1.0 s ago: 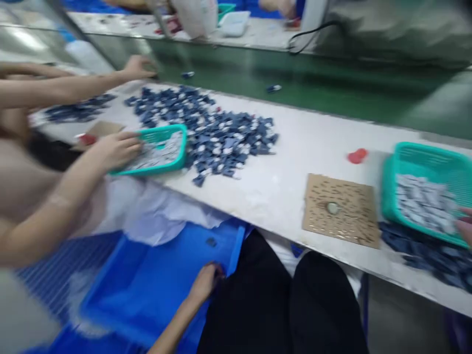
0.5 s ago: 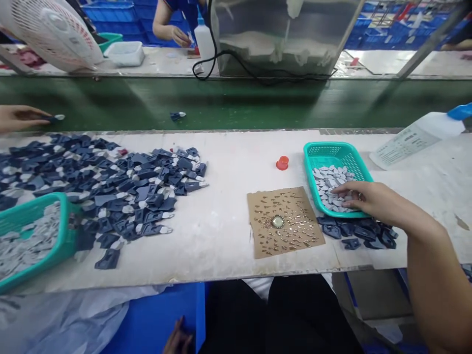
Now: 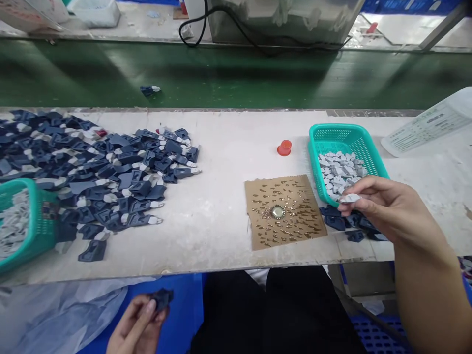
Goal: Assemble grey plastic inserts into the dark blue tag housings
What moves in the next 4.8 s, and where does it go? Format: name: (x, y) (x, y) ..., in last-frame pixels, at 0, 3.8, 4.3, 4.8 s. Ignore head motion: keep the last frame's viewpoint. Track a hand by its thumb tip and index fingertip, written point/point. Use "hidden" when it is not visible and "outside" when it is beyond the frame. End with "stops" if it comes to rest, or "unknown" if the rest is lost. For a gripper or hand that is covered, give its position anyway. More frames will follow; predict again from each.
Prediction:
grey plastic insert: (350, 199) hidden hidden (331, 204)

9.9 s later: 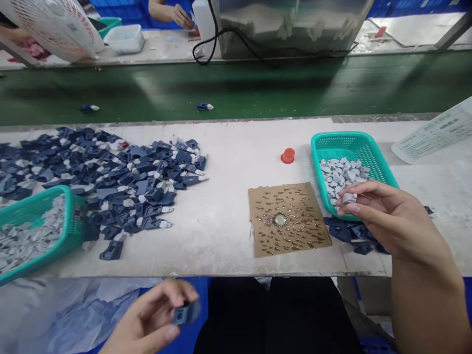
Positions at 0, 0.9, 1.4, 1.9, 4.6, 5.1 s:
dark blue tag housing: hidden (235, 242) (229, 253) (234, 257) (169, 130) (169, 130)
grey plastic insert: (349, 198) (276, 222) (273, 233) (270, 247) (171, 126) (171, 126)
dark blue tag housing: hidden hidden hidden hidden outside (173, 309)
right hand: (346, 205)/(349, 195) (286, 225)/(276, 222) unknown

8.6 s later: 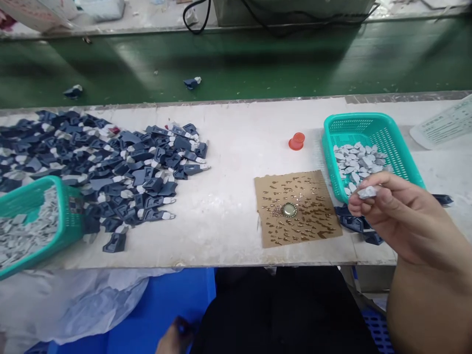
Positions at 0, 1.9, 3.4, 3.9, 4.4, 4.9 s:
dark blue tag housing: (181, 326) (265, 256) (213, 83) stops
grey plastic insert: (367, 192) (313, 242) (216, 78) stops
grey plastic insert: hidden hidden (340, 175) (377, 186) (352, 203) (324, 211)
left hand: (202, 316)/(194, 321) (277, 267)/(262, 248) unknown
right hand: (366, 190)/(355, 190) (283, 248)/(266, 248) (341, 175)/(343, 177) (386, 182)/(369, 179) (352, 210)/(345, 199) (318, 220)/(313, 201)

